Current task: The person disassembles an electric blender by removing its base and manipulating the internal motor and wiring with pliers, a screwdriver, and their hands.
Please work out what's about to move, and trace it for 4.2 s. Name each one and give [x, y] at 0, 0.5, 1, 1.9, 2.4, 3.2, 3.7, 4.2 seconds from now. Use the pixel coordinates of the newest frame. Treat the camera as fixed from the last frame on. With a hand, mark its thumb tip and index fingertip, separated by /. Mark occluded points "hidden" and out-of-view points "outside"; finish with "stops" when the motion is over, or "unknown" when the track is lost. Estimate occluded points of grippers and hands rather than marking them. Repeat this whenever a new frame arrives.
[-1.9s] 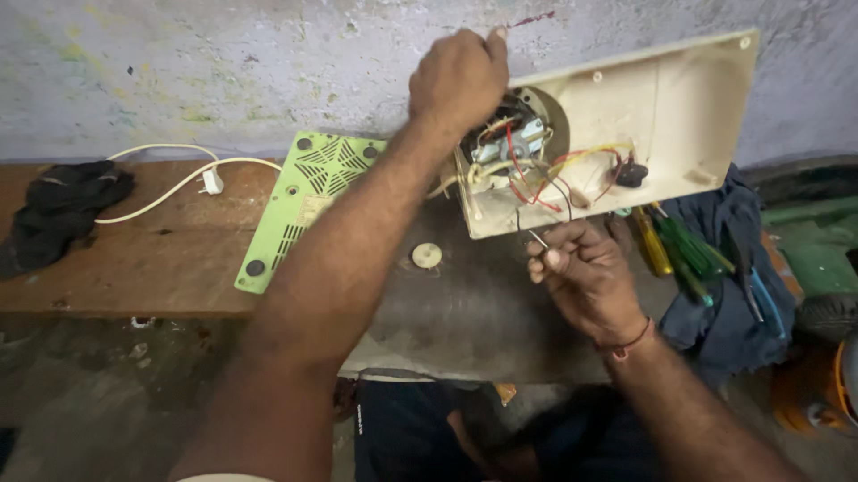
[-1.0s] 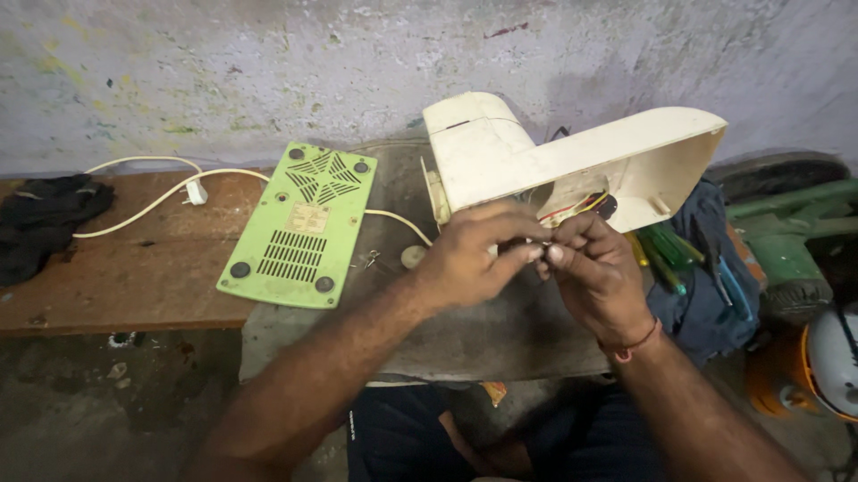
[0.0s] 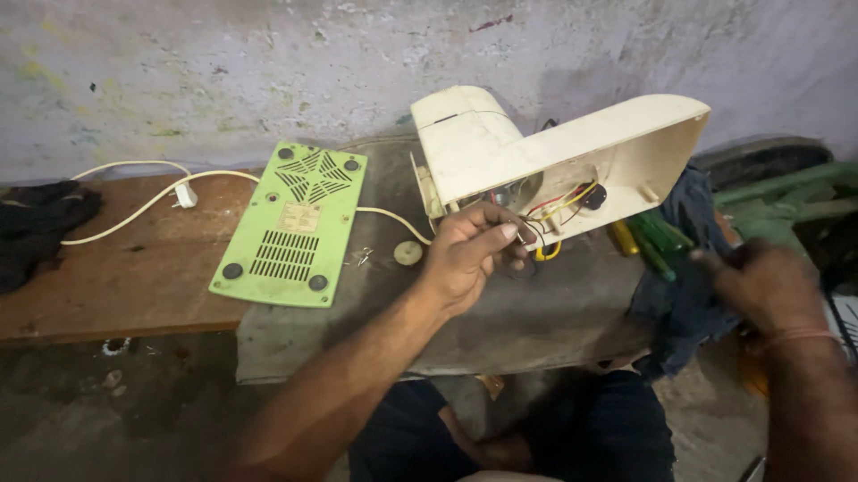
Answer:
blue-handled needle-nose pliers: [717, 244] [721, 240] [589, 275] [567, 259] [568, 262] [570, 265] [575, 260] [592, 261]
long metal screw: [520, 238] [510, 235] [510, 226] [509, 227] [509, 227] [510, 224] [509, 219] [523, 215]
left hand: [508, 229]/[517, 226] [499, 230]/[502, 218] [501, 222]/[503, 217] [502, 225]/[501, 226] [501, 225]/[500, 224] [500, 221]/[505, 222] [490, 200]/[497, 146] [545, 141]/[562, 73]
right hand: [692, 255]/[733, 266] [733, 249]/[740, 266] [589, 306]/[599, 288] [577, 294]/[592, 269] [574, 297]/[587, 266] [576, 303]/[591, 280] [576, 300]/[596, 287] [590, 303]/[608, 286]

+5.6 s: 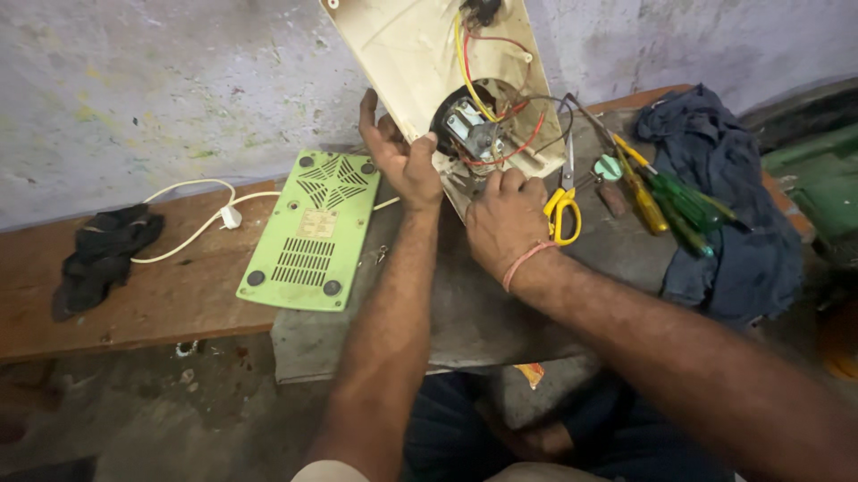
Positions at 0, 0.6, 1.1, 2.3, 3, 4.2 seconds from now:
left hand: [428, 140]/[369, 92] [429, 146]/[372, 99] [430, 149]/[374, 100] [429, 157]/[378, 111] [431, 157]/[382, 112] [440, 157]/[398, 112]
right hand: [478, 218]/[492, 210] [474, 214]/[491, 207] [470, 217]/[488, 206] [472, 220]/[490, 192] [473, 214]/[490, 194] [475, 216]/[492, 186]

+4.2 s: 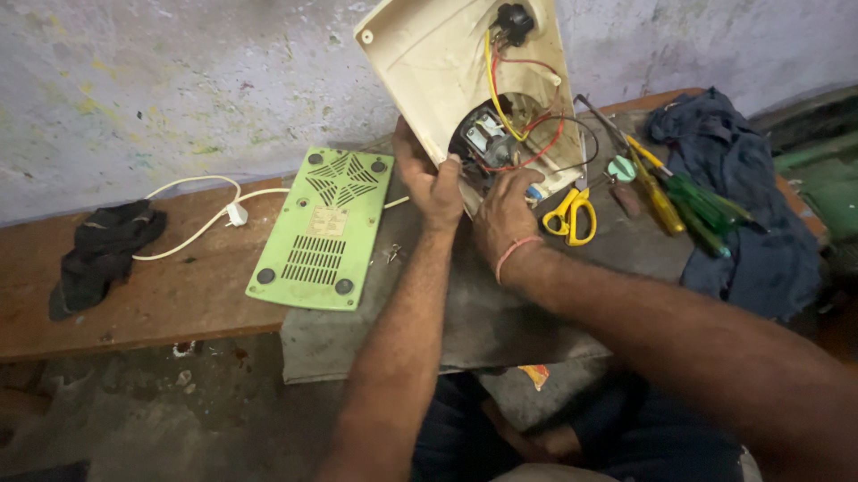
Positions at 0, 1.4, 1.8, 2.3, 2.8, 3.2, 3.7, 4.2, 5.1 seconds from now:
cream blender body with motor: [477, 96] [483, 91] [497, 88] [522, 93] [525, 92] [534, 98] [573, 166] [567, 151] [563, 185]
blue-handled needle-nose pliers: [531, 194] [534, 190] [522, 210] [623, 214] [749, 220] stops
left hand: [453, 158]/[411, 113] [460, 160]/[420, 113] [472, 155]/[436, 110] [472, 161]/[453, 112] [420, 104]/[433, 117] [422, 97]/[450, 96] [470, 62]/[404, 32] [440, 50]/[397, 34] [478, 102]/[459, 85]
right hand: [487, 218]/[504, 187] [495, 205]/[510, 181] [540, 266]/[546, 250] [714, 197]/[733, 191] [648, 28]/outside [617, 53]/[611, 31] [653, 172]/[648, 150] [690, 152]/[679, 131] [677, 175]/[657, 160]

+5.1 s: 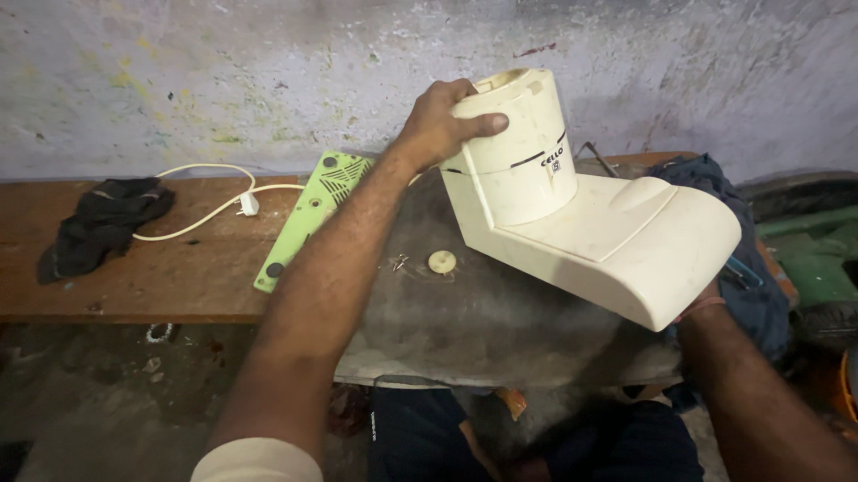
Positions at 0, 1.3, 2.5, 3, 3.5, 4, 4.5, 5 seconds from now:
cream blender body with motor: [570, 214] [565, 216] [544, 120] [499, 94] [520, 104] [551, 99] [591, 126] [601, 154]
left hand: [503, 126]/[486, 109] [509, 122]/[479, 95] [494, 85]/[491, 64] [463, 35]/[445, 30] [491, 43]/[475, 39] [521, 57]/[494, 53] [547, 101]/[537, 72] [561, 105]/[593, 88]
right hand: [675, 219]/[657, 203] [667, 227]/[647, 212] [644, 88]/[631, 104] [526, 232]/[517, 213] [516, 251]/[500, 236] [525, 267]/[520, 245] [601, 236]/[608, 216] [587, 222]/[591, 211]

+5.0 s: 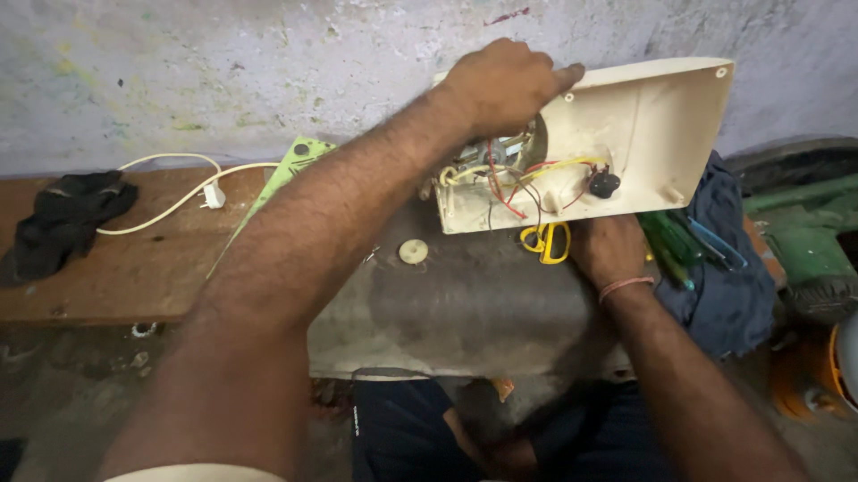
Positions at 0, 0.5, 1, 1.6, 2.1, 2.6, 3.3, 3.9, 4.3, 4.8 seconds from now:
cream blender body with motor: [583, 145] [571, 139] [561, 135] [536, 142] stops
left hand: [539, 92]/[574, 72] [541, 138]/[561, 81] [514, 121]/[557, 80] [471, 176]/[468, 159] [490, 218]/[487, 207] [517, 213]/[524, 189] [524, 219]/[527, 192] [521, 221]/[520, 212] [524, 224]/[529, 215] [520, 220]/[521, 218]
right hand: [572, 215]/[576, 202] [577, 221]/[584, 198] [570, 226]/[567, 205] [564, 227]/[570, 221] [567, 223]/[574, 218] [569, 213]/[575, 201] [546, 209]/[543, 209] [543, 219]/[543, 214] [543, 223]/[539, 217] [642, 208]/[654, 201]

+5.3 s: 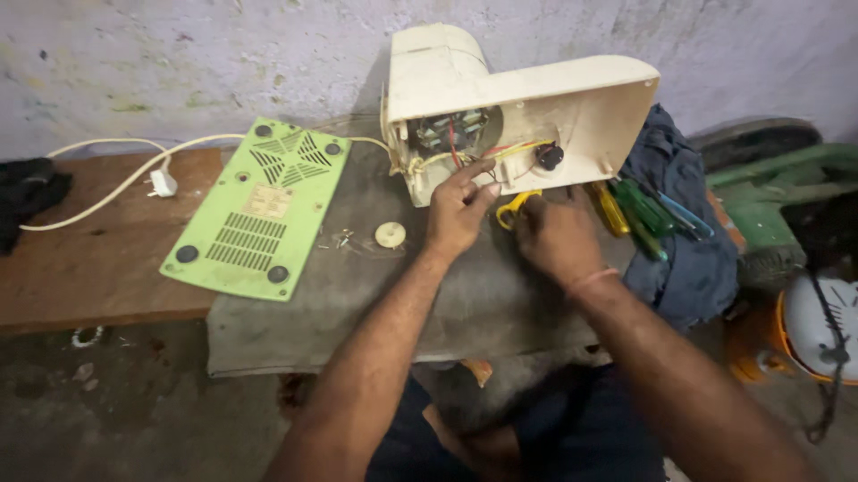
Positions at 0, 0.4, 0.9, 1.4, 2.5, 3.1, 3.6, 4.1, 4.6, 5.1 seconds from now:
yellow-handled scissors: [517, 208] [525, 222] [579, 274] [587, 331] [670, 243] [633, 200] stops
left hand: [497, 192]/[494, 171] [489, 185]/[492, 178] [493, 185]/[497, 175] [431, 181]/[437, 170] [473, 198]/[477, 179] [482, 205]/[478, 163] [450, 192]/[448, 165] [417, 176]/[416, 171] [471, 188]/[473, 177] [456, 191]/[463, 175]
right hand: [519, 221]/[529, 213] [522, 218]/[538, 210] [596, 290]/[585, 260] [604, 367]/[596, 306] [657, 272]/[673, 234] [533, 226]/[533, 195] [518, 175]/[508, 160] [507, 220]/[511, 206] [500, 216]/[496, 206] [506, 212]/[508, 201]

